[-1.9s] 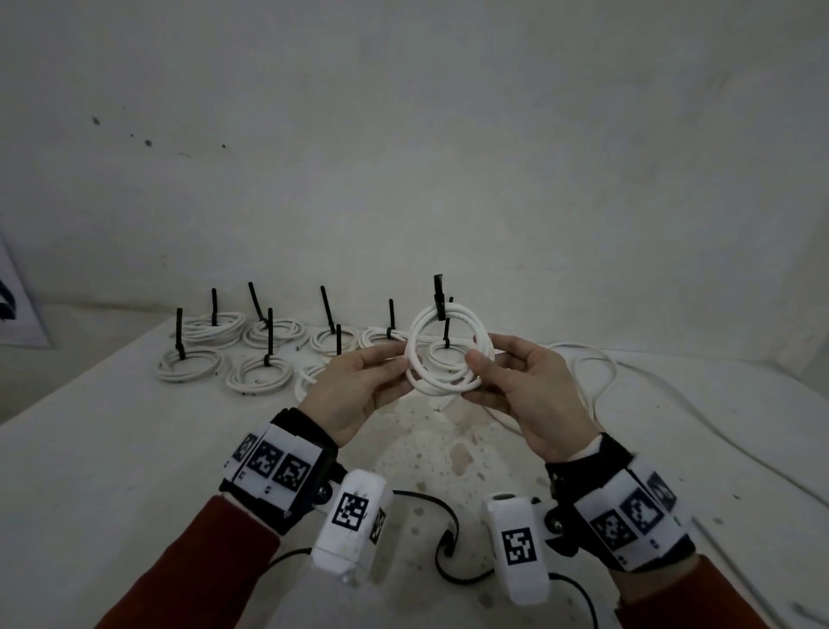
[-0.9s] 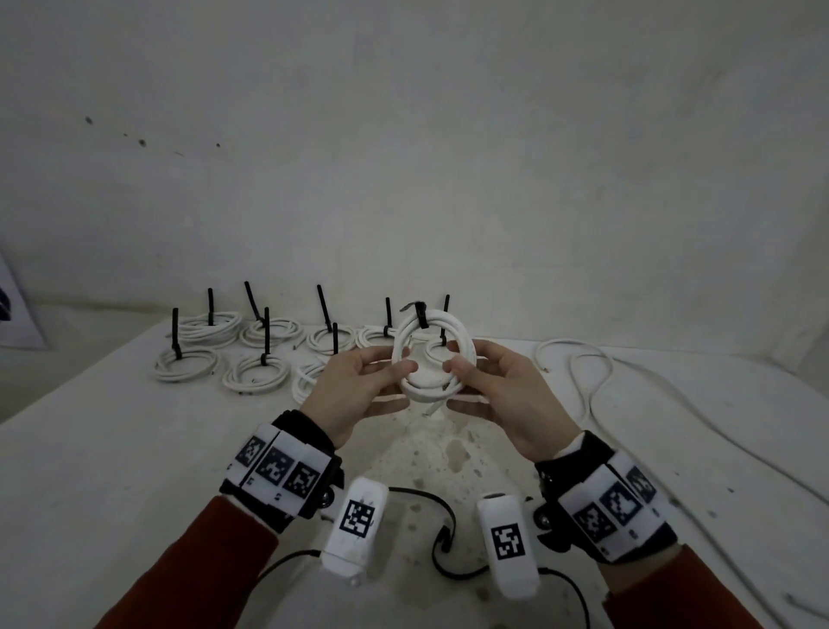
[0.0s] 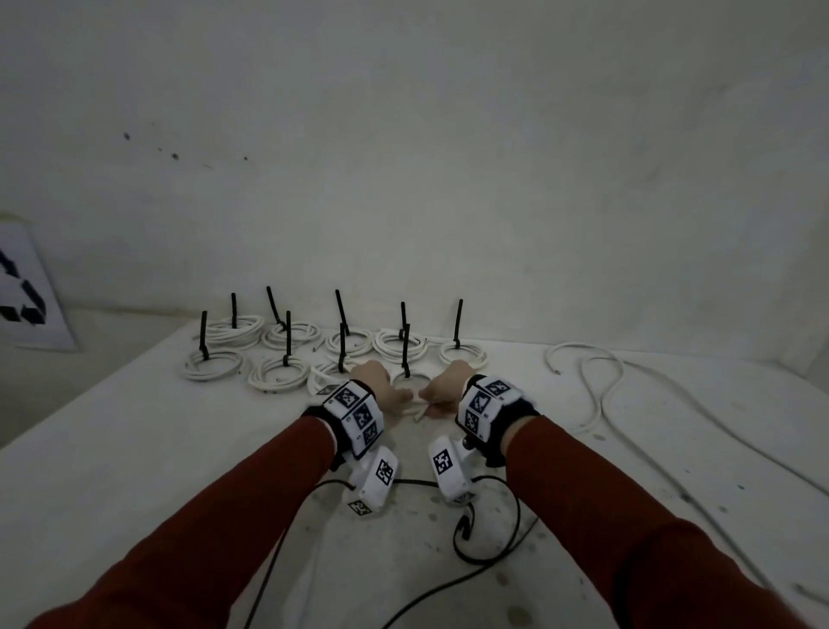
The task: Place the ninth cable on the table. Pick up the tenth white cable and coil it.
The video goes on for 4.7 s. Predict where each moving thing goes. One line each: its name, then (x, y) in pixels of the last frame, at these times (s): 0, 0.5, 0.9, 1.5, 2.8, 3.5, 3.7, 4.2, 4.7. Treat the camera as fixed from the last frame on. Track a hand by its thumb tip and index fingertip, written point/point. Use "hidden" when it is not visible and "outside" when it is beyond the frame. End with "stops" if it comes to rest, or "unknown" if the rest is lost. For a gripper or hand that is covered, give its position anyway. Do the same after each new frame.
white cable: hidden hidden (537, 429) (574, 282) (443, 186) (429, 124) (424, 155) (487, 135) (467, 128)
left hand: (415, 385)/(385, 394) (414, 398)/(386, 395) (457, 377)/(455, 367) (535, 274)/(526, 299) (409, 250)/(382, 199) (298, 68)/(307, 99) (272, 91)/(282, 120) (407, 185)/(399, 191) (360, 132)/(361, 157)
right hand: (422, 394)/(428, 388) (435, 385)/(455, 385) (547, 443)/(554, 423) (582, 315)/(590, 320) (492, 179)/(483, 181) (530, 247)/(533, 281) (591, 247)/(605, 294) (604, 154)/(564, 175) (588, 200)/(588, 240)

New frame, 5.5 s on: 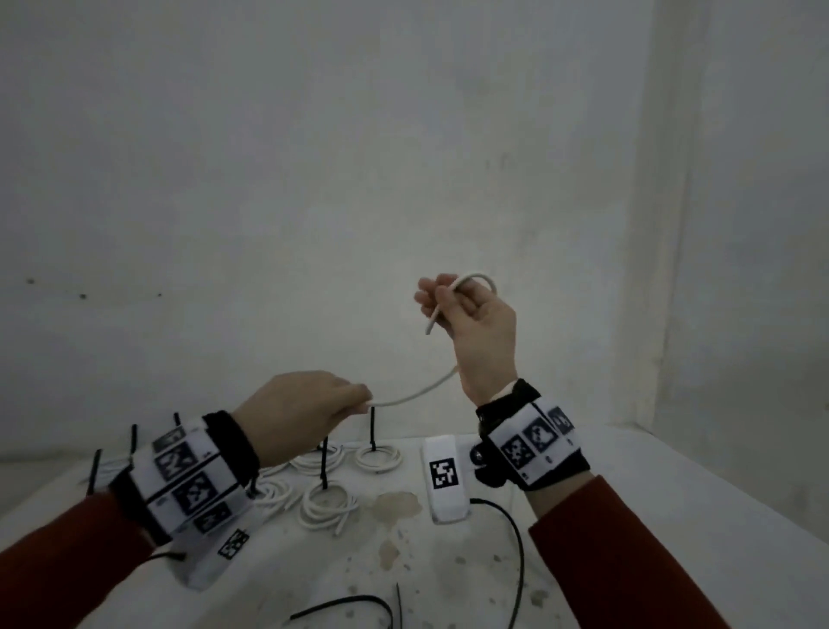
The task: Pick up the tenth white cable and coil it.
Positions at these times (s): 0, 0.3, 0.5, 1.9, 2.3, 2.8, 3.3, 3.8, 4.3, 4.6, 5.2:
white cable: (414, 396) (382, 374) (384, 379) (414, 413) (397, 400) (346, 399) (339, 395) (394, 390) (492, 331) (469, 365) (394, 395)
left hand: (365, 396)/(354, 405) (353, 389)/(345, 390) (363, 381)/(351, 385) (323, 413)/(351, 412) (286, 372)/(310, 371) (340, 395)/(360, 379) (326, 357)/(333, 383) (361, 364)/(373, 385) (326, 439)/(327, 435) (326, 449)/(353, 439) (346, 382)/(347, 379)
right hand: (441, 292)/(440, 286) (391, 375)/(388, 384) (386, 379)/(388, 403) (459, 305)/(449, 314) (404, 400)/(403, 425) (373, 346)/(407, 417) (370, 344)/(357, 387) (421, 337)/(436, 375) (539, 302)/(534, 307) (495, 313)/(481, 319) (393, 393)/(395, 426)

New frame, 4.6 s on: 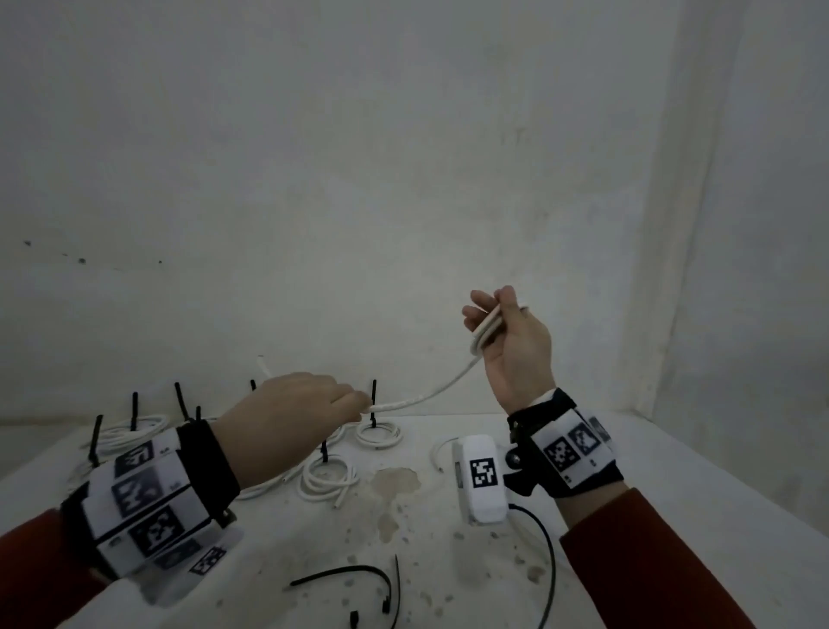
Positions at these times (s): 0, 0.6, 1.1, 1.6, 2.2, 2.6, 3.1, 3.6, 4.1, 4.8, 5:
white cable: (479, 344) (402, 370) (402, 382) (393, 390) (325, 327) (351, 335) (359, 365) (371, 383) (370, 415) (375, 431) (371, 433)
left hand: (331, 422)/(358, 413) (354, 355)/(353, 352) (368, 342)/(394, 350) (362, 345)/(376, 387) (281, 318)/(298, 347) (298, 329)/(321, 355) (317, 352)/(332, 379) (332, 382)/(355, 393) (331, 400)/(355, 361) (344, 408)/(347, 421) (345, 413)/(359, 412)
right hand: (507, 292)/(492, 297) (400, 369)/(400, 402) (435, 321)/(437, 394) (432, 335)/(422, 375) (391, 377)/(380, 377) (399, 379)/(388, 377) (402, 386)/(379, 372) (401, 390)/(398, 377) (389, 398)/(392, 393) (382, 388)/(381, 387) (379, 389)/(380, 390)

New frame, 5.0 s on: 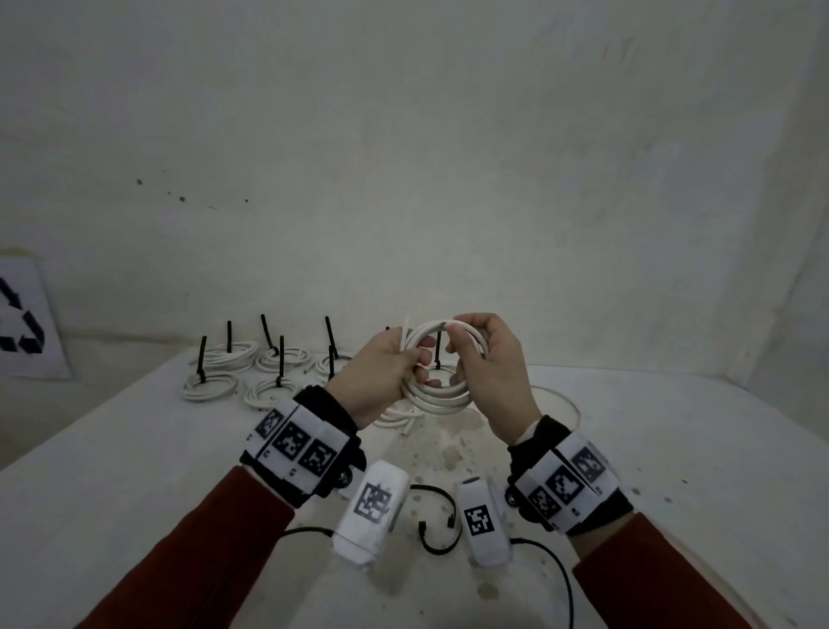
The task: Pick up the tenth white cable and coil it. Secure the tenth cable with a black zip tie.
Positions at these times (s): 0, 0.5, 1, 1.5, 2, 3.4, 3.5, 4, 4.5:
white cable: (444, 366) (438, 379) (429, 398) (427, 386) (431, 390) (360, 385) (371, 378) (410, 382) (434, 384)
black zip tie: (430, 488) (430, 488) (430, 488) (430, 488) (430, 488) (428, 400) (416, 400) (414, 350) (445, 333)
left hand: (419, 346)/(434, 345) (407, 343)/(446, 346) (421, 354)/(440, 344) (406, 335)/(421, 350) (403, 354)/(424, 361) (331, 355)/(348, 355) (342, 347)/(361, 346) (379, 349)/(400, 357) (454, 346)/(440, 371)
right hand: (454, 325)/(455, 326) (464, 333)/(463, 346) (438, 351)/(437, 362) (456, 357)/(436, 351) (461, 356)/(450, 362) (471, 359)/(459, 358) (452, 360)/(447, 358) (443, 346)/(442, 333) (458, 332)/(457, 331)

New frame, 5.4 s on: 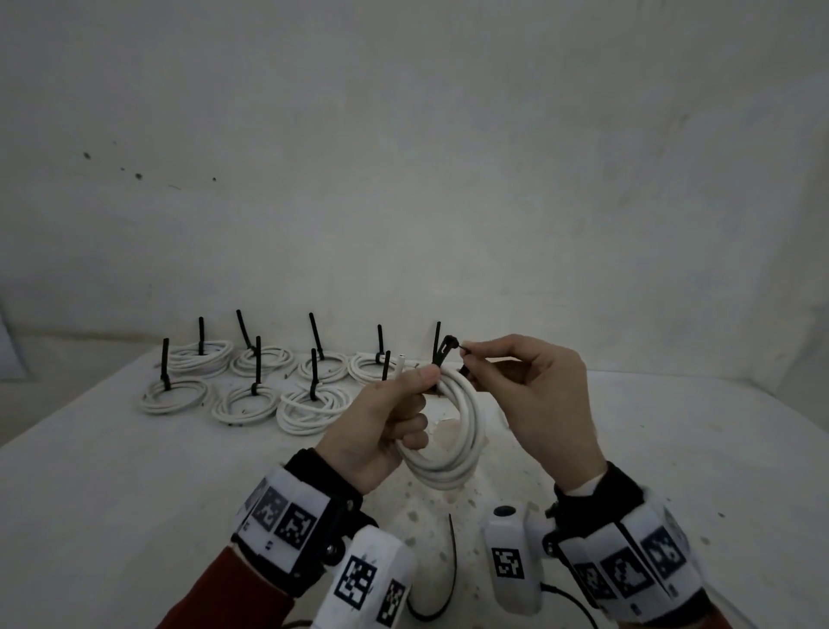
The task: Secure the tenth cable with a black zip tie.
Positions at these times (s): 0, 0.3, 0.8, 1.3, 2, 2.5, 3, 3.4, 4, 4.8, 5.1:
white cable: (440, 427) (444, 429) (437, 431) (438, 429) (405, 377) (401, 389) (379, 383) (411, 401) (430, 405) stops
black zip tie: (447, 348) (451, 353) (457, 370) (465, 374) (438, 376) (433, 369) (410, 359) (427, 352) (448, 343) stops
left hand: (438, 371)/(428, 394) (445, 376)/(437, 397) (449, 388)/(439, 403) (460, 397)/(446, 405) (434, 389)/(426, 376) (433, 375)/(425, 370) (400, 356)/(386, 376) (421, 353)/(406, 379) (407, 349)/(422, 353) (407, 350)/(405, 352) (411, 354)/(418, 358)
right hand: (468, 356)/(465, 349) (469, 356)/(467, 348) (469, 351)/(479, 375) (475, 358)/(469, 363) (451, 371)/(441, 406) (444, 380)/(448, 411) (431, 382)/(432, 418) (424, 378)/(436, 362) (456, 365)/(458, 370) stops

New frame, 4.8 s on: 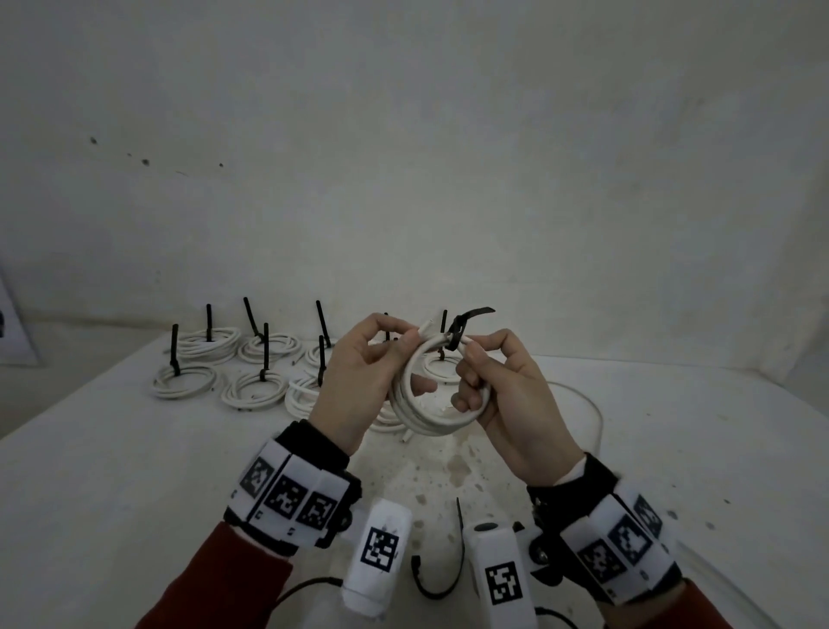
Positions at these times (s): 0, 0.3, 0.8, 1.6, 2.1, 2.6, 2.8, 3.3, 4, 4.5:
white cable: (440, 385) (442, 385) (432, 366) (418, 383) (435, 397) (443, 395) (444, 391) (447, 383) (444, 388) (436, 384)
black zip tie: (460, 323) (458, 327) (470, 376) (448, 317) (473, 331) (499, 329) (478, 315) (475, 299) (462, 303) (450, 307)
left hand: (418, 334)/(416, 337) (422, 338)/(428, 342) (446, 368)/(443, 367) (403, 331)/(406, 351) (425, 343)/(423, 364) (424, 337)/(432, 351) (415, 334)/(422, 343) (418, 341)/(427, 334) (439, 368)/(444, 355) (417, 352)/(418, 360)
right hand: (465, 348)/(471, 353) (468, 347)/(474, 355) (470, 357)/(444, 387) (486, 326)/(469, 354) (465, 335)/(454, 330) (483, 334)/(472, 336) (452, 353)/(459, 335) (471, 341)/(463, 347) (464, 348)/(463, 356) (452, 349)/(441, 351)

